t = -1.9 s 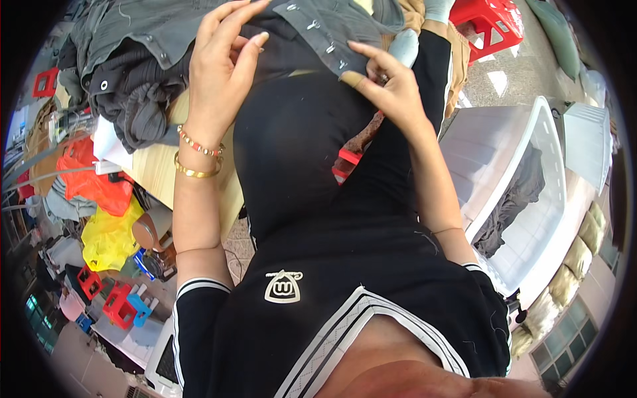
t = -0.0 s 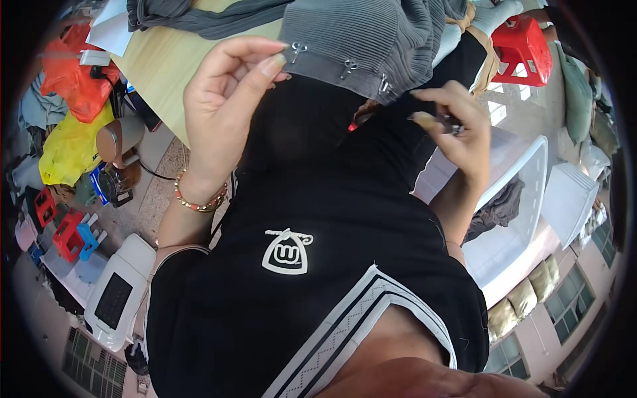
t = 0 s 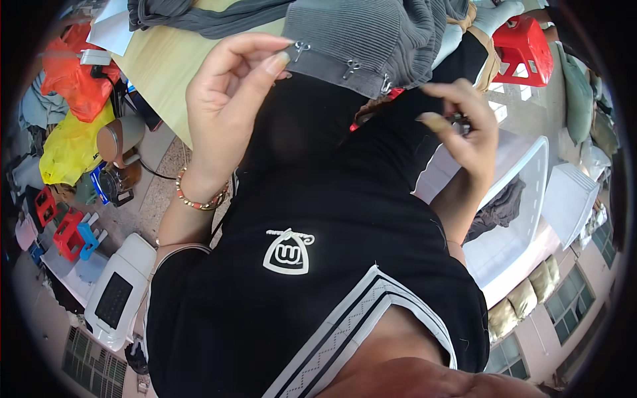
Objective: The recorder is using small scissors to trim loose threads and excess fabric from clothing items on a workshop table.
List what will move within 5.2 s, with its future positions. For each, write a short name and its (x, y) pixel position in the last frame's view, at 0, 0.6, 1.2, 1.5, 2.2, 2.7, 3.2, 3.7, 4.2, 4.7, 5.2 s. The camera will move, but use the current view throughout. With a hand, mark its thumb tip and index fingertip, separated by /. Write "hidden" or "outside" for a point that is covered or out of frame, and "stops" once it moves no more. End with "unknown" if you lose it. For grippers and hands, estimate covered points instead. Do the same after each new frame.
gray ribbed garment with metal hooks: (353, 38) (372, 44) (356, 37) (356, 36) (351, 39) (344, 40) (343, 41) (328, 31) (320, 28) (383, 54) (376, 46)
small thread snips: (458, 120) (437, 83) (414, 75) (408, 68) (388, 70) (374, 69) (366, 69) (359, 54) (336, 48) (384, 71) (417, 91)
left hand: (276, 62)/(280, 39) (309, 58)/(336, 33) (314, 56)/(320, 42) (307, 49)/(332, 39) (317, 54)/(329, 46) (313, 60)/(319, 52) (313, 61)/(322, 52) (272, 41)/(288, 34) (271, 38)/(288, 32) (331, 76)/(342, 43) (330, 50)/(351, 46)
right hand: (425, 121)/(429, 85) (415, 86)/(424, 47) (399, 81)/(404, 49) (392, 82)/(409, 41) (378, 94)/(392, 39) (373, 94)/(382, 46) (372, 89)/(377, 47) (365, 83)/(365, 32) (359, 70)/(354, 29) (437, 72)/(461, 38) (404, 106)/(426, 66)

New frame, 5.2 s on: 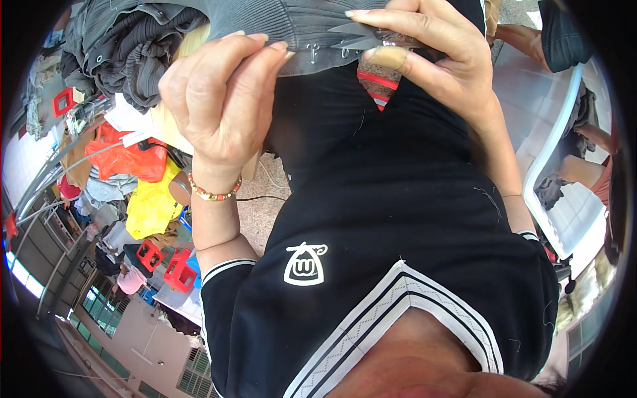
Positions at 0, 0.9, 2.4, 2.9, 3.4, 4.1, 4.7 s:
gray ribbed garment with metal hooks: (304, 25) (284, 40) (265, 41) (285, 40) (281, 33) (264, 42) (267, 38)
small thread snips: (370, 39) (332, 52) (298, 30) hidden hidden (329, 26) (321, 35)
left hand: (271, 56)/(274, 45) (274, 71)/(269, 65) (261, 67)/(230, 53) (222, 87)/(203, 80) (226, 96)/(216, 84) (255, 79)/(236, 72) (248, 68)/(239, 59)
right hand: (372, 62)/(354, 8) (348, 66)/(316, 25) (324, 34)/(304, 4) outside (213, 7)/outside (338, 50)/(309, 6) (337, 61)/(302, 20)

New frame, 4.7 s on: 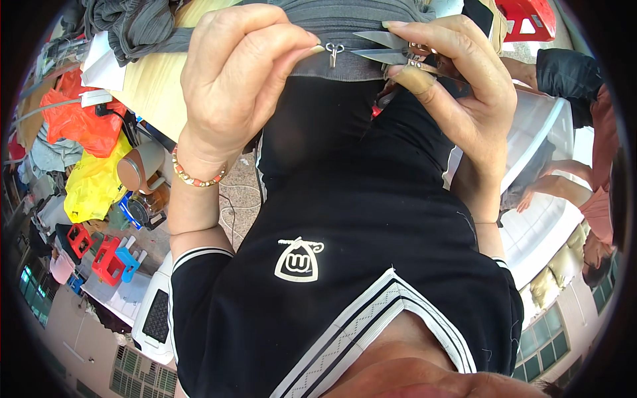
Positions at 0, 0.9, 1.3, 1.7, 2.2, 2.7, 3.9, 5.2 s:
gray ribbed garment with metal hooks: (338, 25) (332, 20) (330, 21) (329, 23) (329, 23) (333, 21) (298, 18) (364, 20)
small thread snips: (398, 50) (387, 46) (381, 47) (373, 49) (363, 54) (350, 52) (316, 30) (413, 62)
left hand: (294, 46)/(300, 32) (302, 49)/(303, 35) (300, 48)/(298, 38) (299, 51)/(297, 42) (303, 50)/(298, 44) (300, 45)/(291, 39) (245, 40)/(261, 27) (336, 46)/(342, 39)
right hand: (394, 77)/(394, 29) (390, 71)/(383, 23) (385, 75)/(380, 20) (379, 73)/(365, 25) (370, 75)/(360, 30) (369, 72)/(363, 39) (349, 45)/(319, 3) (410, 84)/(418, 33)

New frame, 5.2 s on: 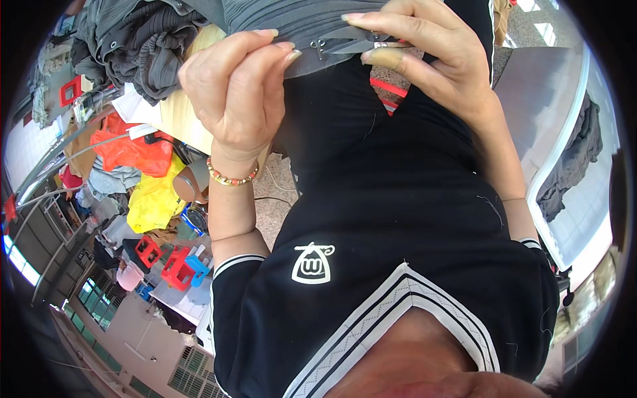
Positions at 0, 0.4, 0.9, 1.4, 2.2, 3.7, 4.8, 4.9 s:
gray ribbed garment with metal hooks: (304, 22) (294, 22) (292, 28) (271, 34) (291, 40) (287, 47) (262, 53) (261, 54)
small thread snips: (362, 41) (348, 42) (351, 42) (312, 46) (371, 10) (337, 62) (286, 61) (286, 62)
left hand: (293, 53)/(288, 48) (288, 56)/(282, 50) (266, 60)/(262, 55) (247, 60)/(251, 51) (232, 77)/(223, 72) (291, 80)/(283, 75) (241, 81)/(235, 72) (240, 81)/(231, 73)
right hand: (373, 62)/(350, 11) (359, 60)/(337, 17) (363, 61)/(339, 21) (339, 65)/(311, 28) (373, 27)/outside (360, 79)/(323, 36) (320, 69)/(294, 42) (320, 68)/(294, 41)

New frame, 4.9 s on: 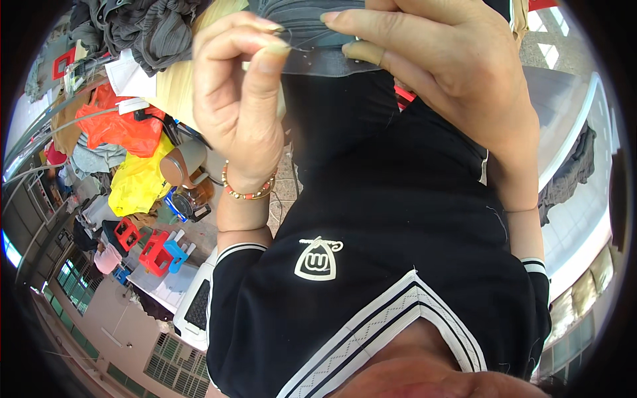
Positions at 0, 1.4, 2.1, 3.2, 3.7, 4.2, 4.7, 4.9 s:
gray ribbed garment with metal hooks: (309, 26) (333, 17) (337, 9) (314, 12) (290, 17) (328, 6) outside outside
small thread snips: (338, 40) hidden hidden (361, 25) (314, 33) (388, 21) (447, 23) (428, 25)
left hand: (277, 51)/(267, 40) (242, 48)/(239, 47) (310, 53)/(293, 32) (275, 41)/(277, 37) (256, 47)/(263, 37) (281, 59)/(261, 38) (333, 45)/(335, 18) (330, 30)/(327, 18)

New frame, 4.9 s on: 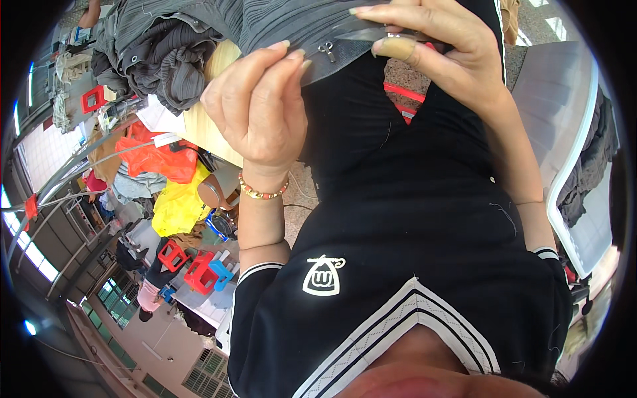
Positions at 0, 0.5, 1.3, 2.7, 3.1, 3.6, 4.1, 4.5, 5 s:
gray ribbed garment with metal hooks: (299, 25) (294, 24) (296, 34) outside outside outside (326, 18) (307, 27) (316, 53)
small thread snips: (376, 35) (348, 45) hidden (413, 19) (392, 25) (376, 23) hidden hidden hidden
left hand: (302, 64)/(293, 55) (300, 60)/(295, 59) (178, 177)/(228, 156) (334, 49)/(323, 21) (336, 30)/(330, 27) (335, 20)/(324, 19) (285, 12)/outside (259, 87)/(233, 83) (231, 97)/(216, 91)
right hand: (384, 54)/(361, 9) (364, 60)/(342, 24) (380, 13)/outside (401, 30)/outside (396, 40)/(378, 6) (385, 34)/(366, 2) (402, 25)/(385, 3) (398, 5)/outside (372, 4)/outside

